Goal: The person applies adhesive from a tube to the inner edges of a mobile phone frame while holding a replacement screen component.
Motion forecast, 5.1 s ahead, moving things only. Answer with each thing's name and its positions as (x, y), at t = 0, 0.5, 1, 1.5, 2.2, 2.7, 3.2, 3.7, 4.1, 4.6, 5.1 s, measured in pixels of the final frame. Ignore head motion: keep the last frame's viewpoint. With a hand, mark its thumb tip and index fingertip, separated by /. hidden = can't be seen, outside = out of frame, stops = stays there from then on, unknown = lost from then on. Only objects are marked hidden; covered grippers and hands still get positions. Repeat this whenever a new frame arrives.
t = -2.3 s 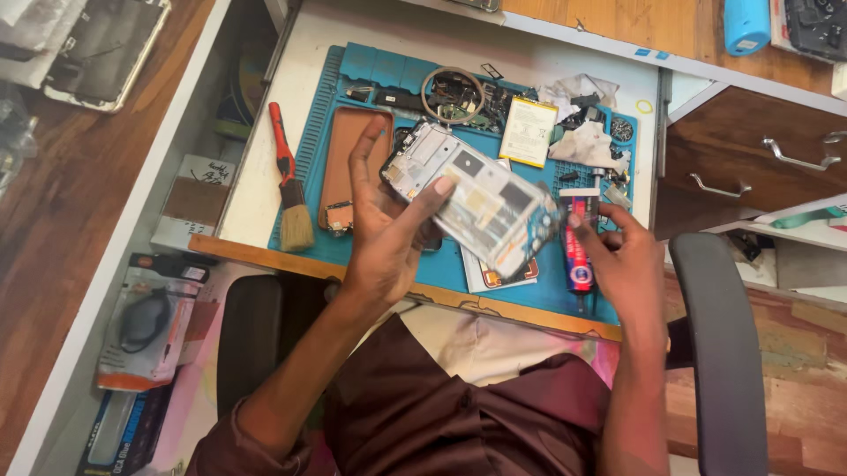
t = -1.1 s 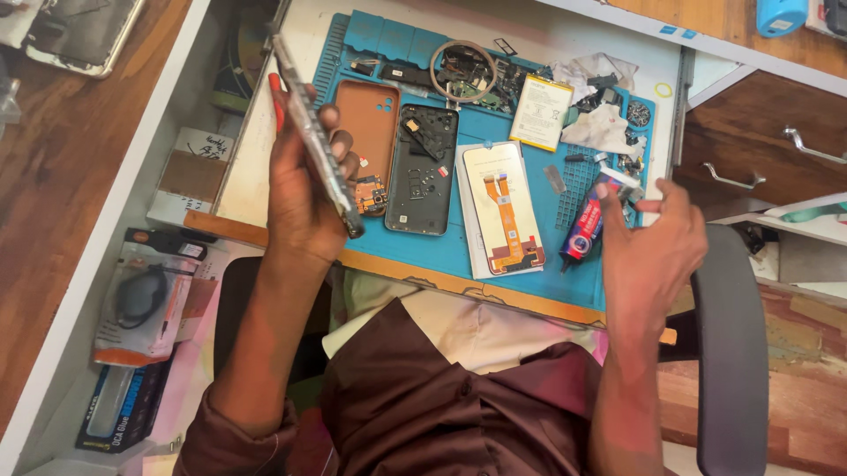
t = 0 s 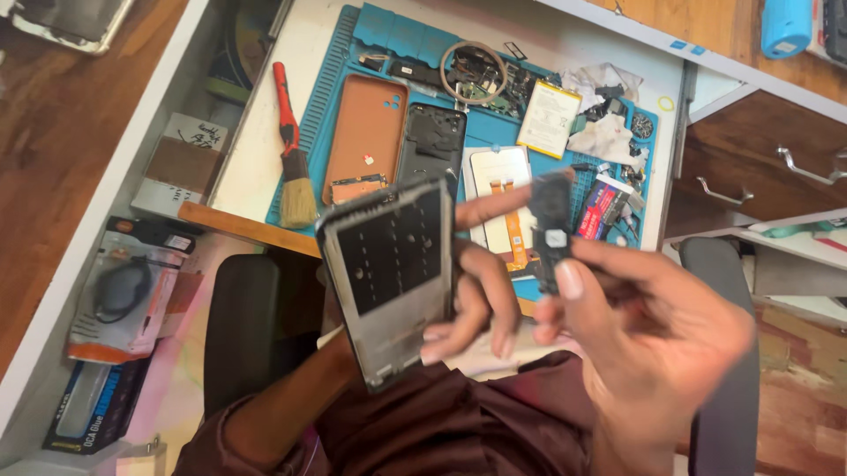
phone mid-frame chassis: (393, 280) (402, 332) (447, 352) (412, 208) (422, 235) (378, 219) stops
small black speaker module: (552, 231) (594, 289) (619, 278) (742, 227) (706, 155) (472, 204) (504, 235) (505, 225) (504, 253) (514, 241) (508, 260)
small white wiping tissue: (578, 79) (578, 79) (578, 79) (578, 79) (578, 79) (578, 79) (587, 85) (584, 173) (507, 232) (559, 189) (524, 244)
left hand: (428, 212)/(531, 201) (469, 301)/(585, 272) (449, 232)/(551, 294) (380, 151)/(382, 182) (397, 180)/(384, 169) (488, 217)/(506, 192) (511, 260)/(529, 199) (508, 252)/(528, 212) (508, 266)/(520, 255) (516, 276)/(538, 240) (515, 280)/(529, 244)
right hand: (566, 268)/(579, 247) (604, 320)/(612, 312) (638, 319)/(641, 318) (736, 260)/(746, 247) (719, 170)/(723, 158) (535, 235)/(519, 225) (601, 91)/(607, 79) (618, 163)/(612, 171) (500, 237)/(511, 198) (574, 183)/(561, 178) (527, 243)/(532, 212)

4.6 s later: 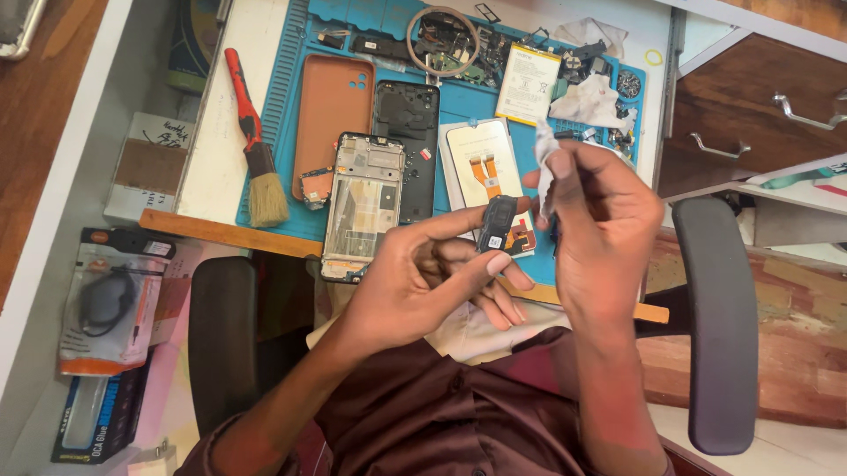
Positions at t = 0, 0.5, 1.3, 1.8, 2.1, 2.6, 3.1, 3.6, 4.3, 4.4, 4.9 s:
small black speaker module: (496, 226) (491, 245) (481, 248) (486, 242) (489, 244) (422, 213) (436, 208) (424, 204) (391, 175) (400, 179) (422, 179)
small white wiping tissue: (547, 165) (512, 226) (455, 210) (472, 209) (494, 219) (434, 179) (464, 172) (449, 169) (434, 160) (438, 164) (464, 166)
left hand: (499, 263)/(522, 223) (499, 267)/(513, 227) (482, 247)/(480, 237) (492, 269)/(503, 223) (483, 276)/(503, 235) (434, 241)/(441, 204) (435, 244)/(442, 181) (437, 239)/(433, 169) (398, 210)/(388, 132) (411, 215)/(401, 139) (429, 210)/(429, 140)
right hand: (557, 160)/(545, 155) (510, 228)/(513, 194) (492, 281)/(481, 198) (493, 259)/(492, 191) (512, 223)/(501, 212) (432, 213)/(442, 190) (456, 195)/(468, 170) (446, 207)/(455, 167) (429, 182)/(427, 137) (422, 183)/(426, 144) (445, 182)/(443, 165)

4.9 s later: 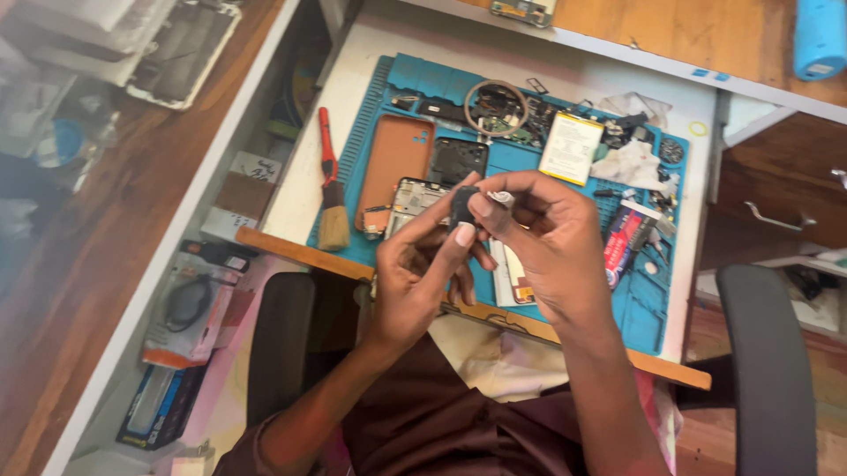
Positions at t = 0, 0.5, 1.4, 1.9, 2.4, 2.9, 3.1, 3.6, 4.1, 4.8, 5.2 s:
phone mid-frame chassis: (414, 218) (414, 218) (414, 218) (414, 218) (414, 218) (414, 218) (414, 218) (405, 237) (383, 193) (410, 224) (418, 228)
small black speaker module: (463, 208) (445, 199) (467, 243) (471, 228) (445, 218) (489, 235) (553, 191) (532, 217) (510, 237) (528, 135) (487, 132)
small white wiping tissue: (499, 201) (480, 201) (491, 216) (537, 102) stops
left hand: (467, 231)/(470, 178) (449, 219)/(440, 164) (478, 253)/(487, 195) (467, 236)/(478, 234) (448, 223)/(446, 200) (491, 256)/(482, 216) (461, 241)/(398, 165) (428, 277)/(393, 179) (425, 244)/(338, 157) (380, 226)/(426, 167) (362, 195)/(431, 168)
right hand: (480, 209)/(480, 197) (504, 193)/(491, 162) (492, 198)/(500, 191) (562, 97)/(555, 55) (482, 214)/(474, 203) (521, 225)/(515, 214) (591, 182)/(577, 174) (523, 217)/(520, 206) (504, 242)/(498, 212) (535, 146)/(529, 115) (519, 131)/(518, 99)

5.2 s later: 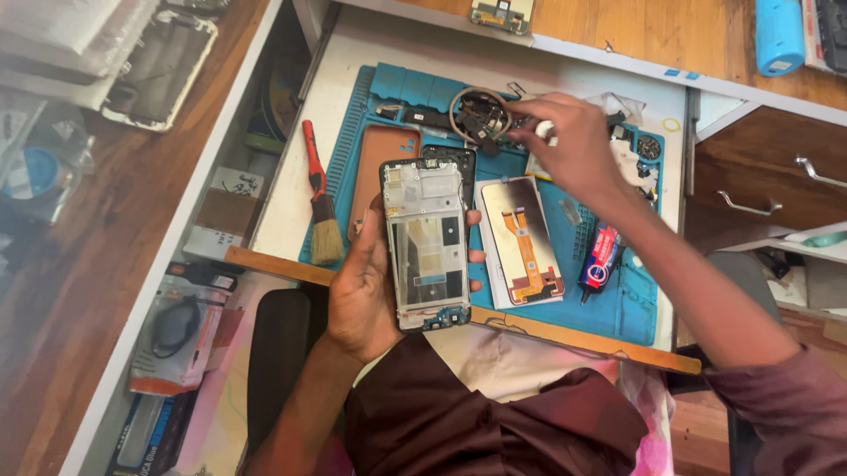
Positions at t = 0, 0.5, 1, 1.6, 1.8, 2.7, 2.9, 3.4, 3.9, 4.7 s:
phone mid-frame chassis: (426, 245) (420, 244) (499, 240) (483, 250) (511, 254) (497, 272) (496, 275) (504, 280) stops
adhesive tube: (602, 254) (602, 254) (661, 250) (679, 214) (676, 219) (550, 266) (550, 266) (566, 267) (570, 272) (583, 274)
left hand: (361, 210)/(428, 179) (369, 210)/(430, 191) (447, 193)/(515, 198) (431, 201)/(492, 181) (513, 250)/(487, 196) (483, 217)/(517, 183) (478, 222)/(517, 184) (483, 226)/(521, 191) stops
right hand: (510, 136)/(507, 105) (650, 195)/(650, 185) (634, 222)/(669, 252) (683, 214)/(637, 232) (711, 233)/(630, 209) (608, 263)/(579, 224) (601, 271)/(573, 224) (589, 263)/(570, 221) (588, 266)/(574, 218) (589, 264)/(578, 222)

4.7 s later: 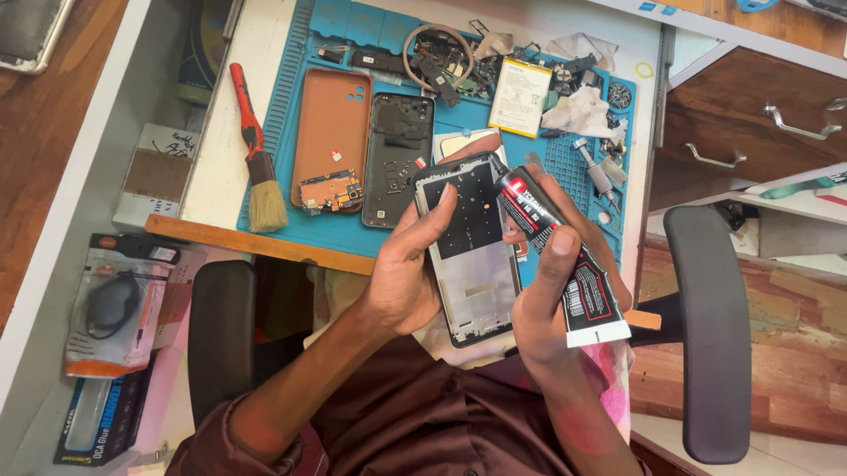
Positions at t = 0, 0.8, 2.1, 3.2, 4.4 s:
phone mid-frame chassis: (468, 250) (469, 251) (470, 250) (479, 230) (465, 221)
adhesive tube: (561, 254) (559, 255) (563, 256) (575, 207) (546, 293)
left hand: (445, 186)/(488, 142) (444, 186)/(488, 143) (448, 189)/(489, 143) (519, 283)/(398, 165) (431, 165)/(502, 138)
right hand: (562, 230)/(550, 179) (555, 232)/(549, 177) (562, 232)/(553, 177) (611, 214)/(568, 184) (544, 269)/(499, 238)

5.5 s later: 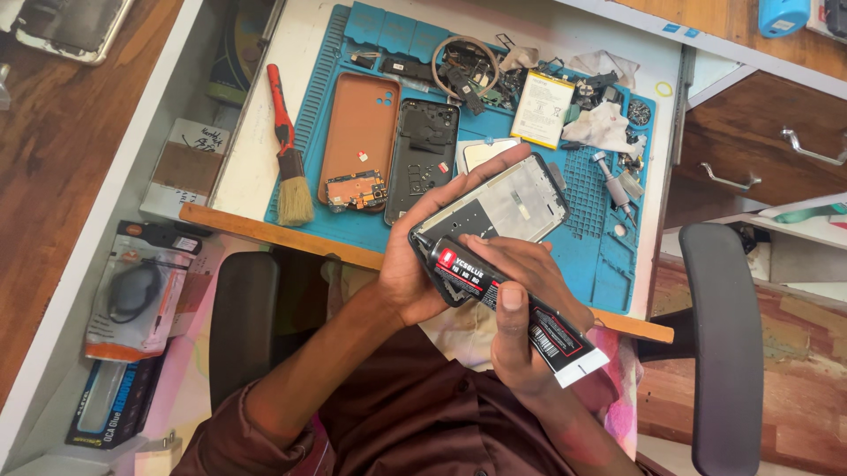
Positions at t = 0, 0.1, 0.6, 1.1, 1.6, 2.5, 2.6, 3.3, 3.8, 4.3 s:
adhesive tube: (516, 308) (519, 307) (523, 306) (530, 300) (523, 305) (532, 299) (525, 303) (523, 303) (532, 299) (532, 302)
right hand: (504, 281)/(479, 242) (509, 279)/(481, 240) (514, 276)/(486, 238) (524, 270)/(496, 233) (515, 278)/(488, 239) (526, 270)/(498, 233) (518, 276)/(492, 236) (518, 276)/(490, 238) (528, 269)/(499, 233) (524, 270)/(499, 234)

